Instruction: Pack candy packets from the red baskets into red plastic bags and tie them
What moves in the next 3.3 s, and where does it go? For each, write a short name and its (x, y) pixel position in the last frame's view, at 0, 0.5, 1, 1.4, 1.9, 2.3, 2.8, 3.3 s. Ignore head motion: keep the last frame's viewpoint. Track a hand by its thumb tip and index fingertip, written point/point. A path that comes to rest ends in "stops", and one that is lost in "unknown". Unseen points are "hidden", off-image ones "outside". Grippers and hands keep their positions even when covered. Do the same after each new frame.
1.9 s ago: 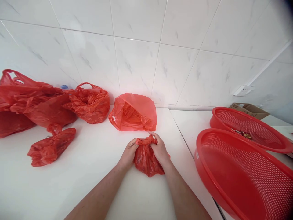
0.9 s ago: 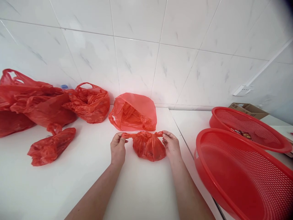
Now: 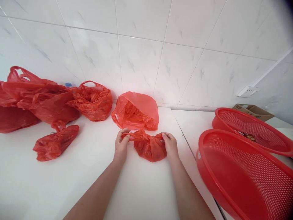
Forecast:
small filled red plastic bag: (150, 146) (149, 152) (146, 154) (143, 152) (89, 142) (84, 135) (81, 139) (81, 139)
left hand: (129, 135)/(128, 130) (150, 153)/(150, 138) (145, 147)/(146, 147) (140, 144)/(136, 147) (84, 139)/(79, 141) (92, 138)/(83, 131) (138, 141)/(142, 143) (137, 130)/(139, 133)
right hand: (163, 134)/(161, 135) (152, 140)/(150, 139) (148, 141)/(147, 140) (151, 139)/(150, 137) (149, 141)/(148, 141) (149, 139)/(147, 139) (143, 134)/(140, 138) (143, 133)/(146, 126)

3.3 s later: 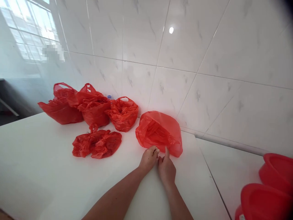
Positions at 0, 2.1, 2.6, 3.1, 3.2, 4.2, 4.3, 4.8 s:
red plastic bag with handles: hidden (186, 174) (186, 175) (185, 177) (183, 179) (182, 183) (181, 185) (179, 182)
left hand: (157, 151)/(159, 155) outside (183, 191)/(182, 166) (165, 144)/(165, 141) (166, 144)/(164, 138) (177, 180)/(173, 188) (178, 187)/(172, 196) (157, 156)/(154, 162)

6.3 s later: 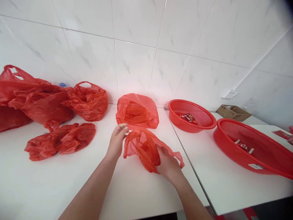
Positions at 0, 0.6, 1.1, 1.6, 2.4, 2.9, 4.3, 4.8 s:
red plastic bag with handles: (149, 150) (147, 154) (150, 159) (153, 153) (149, 150) (143, 143) (140, 140) (140, 139)
red plastic basket: (191, 116) (191, 116) (191, 116) (191, 116) (188, 113) (192, 117) (254, 193) (248, 185)
left hand: (127, 128)/(127, 127) (140, 150)/(136, 151) (136, 167)/(148, 155) (135, 140)/(131, 131) (131, 138)/(130, 136) (125, 134)/(123, 134) (121, 133)/(120, 132) (121, 133)/(120, 131)
right hand: (157, 167)/(154, 147) (160, 166)/(156, 158) (163, 140)/(159, 142) (186, 124)/(184, 121) (182, 138)/(179, 133) (176, 140)/(175, 135) (203, 182)/(199, 170) unknown

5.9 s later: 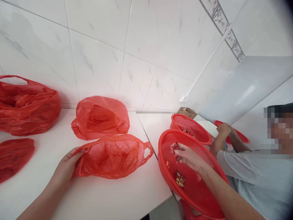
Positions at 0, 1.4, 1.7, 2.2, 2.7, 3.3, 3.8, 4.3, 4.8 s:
red plastic bag with handles: (114, 157) (115, 160) (115, 160) (115, 160) (120, 160) (117, 158) (115, 158) stops
handful of red candy packets: (176, 150) (112, 158) stops
handful of red and gold candy packets: (180, 180) hidden (171, 170) (172, 161) (174, 148) (113, 151) (113, 150) stops
left hand: (87, 149)/(88, 148) (92, 151)/(93, 151) (92, 151)/(94, 151) (92, 150)/(95, 149) (90, 150)/(95, 148) (88, 151)/(89, 150) (89, 152)/(89, 148) (90, 151)/(90, 147) (89, 151)/(92, 146)

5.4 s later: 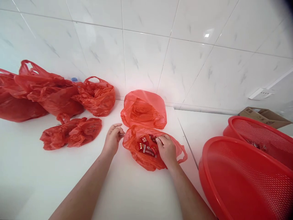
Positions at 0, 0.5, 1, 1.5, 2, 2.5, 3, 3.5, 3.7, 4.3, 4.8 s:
red plastic bag with handles: (149, 149) (150, 150) (150, 150) (143, 151) stops
handful of red candy packets: (146, 149) (148, 150) (145, 149) (140, 151) (142, 152) (142, 152) (140, 152) (138, 151) (139, 152) (140, 152) (137, 152)
handful of red and gold candy packets: (153, 139) (152, 143) (154, 143) (143, 145) (146, 145) (147, 143) (147, 145) stops
left hand: (122, 127)/(121, 125) (144, 147)/(147, 147) (140, 153)/(143, 144) (131, 139)/(131, 138) (140, 149)/(143, 144) (137, 145)/(141, 144) (141, 148)/(144, 143) (132, 142)/(137, 139) (137, 144)/(141, 140) (144, 152)/(146, 151) (133, 154)/(137, 148)
right hand: (158, 138)/(155, 141) (155, 145)/(152, 140) (156, 141)/(156, 141) (152, 143)/(150, 142) (150, 147)/(149, 144) (147, 157)/(143, 154) (150, 147)/(150, 153) (151, 148)/(152, 155) (150, 147)/(152, 155) (148, 149)/(150, 157) (149, 150)/(154, 156)

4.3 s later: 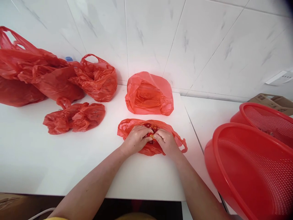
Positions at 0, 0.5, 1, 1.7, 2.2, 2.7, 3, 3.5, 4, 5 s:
left hand: (151, 137)/(153, 136) (140, 139)/(144, 133) (138, 137)/(142, 137) (154, 135)/(155, 129) (152, 136)/(152, 135) (143, 127)/(145, 121) (138, 126)/(142, 117) (145, 131)/(150, 126) (144, 130)/(149, 126) (148, 132)/(149, 132)
right hand: (155, 134)/(158, 141) (156, 135)/(161, 140) (164, 126)/(165, 135) (158, 131)/(162, 138) (154, 137)/(155, 139) (162, 129)/(164, 131) (164, 127)/(162, 121) (162, 128)/(161, 125) (157, 130)/(154, 123) (154, 134)/(154, 128)

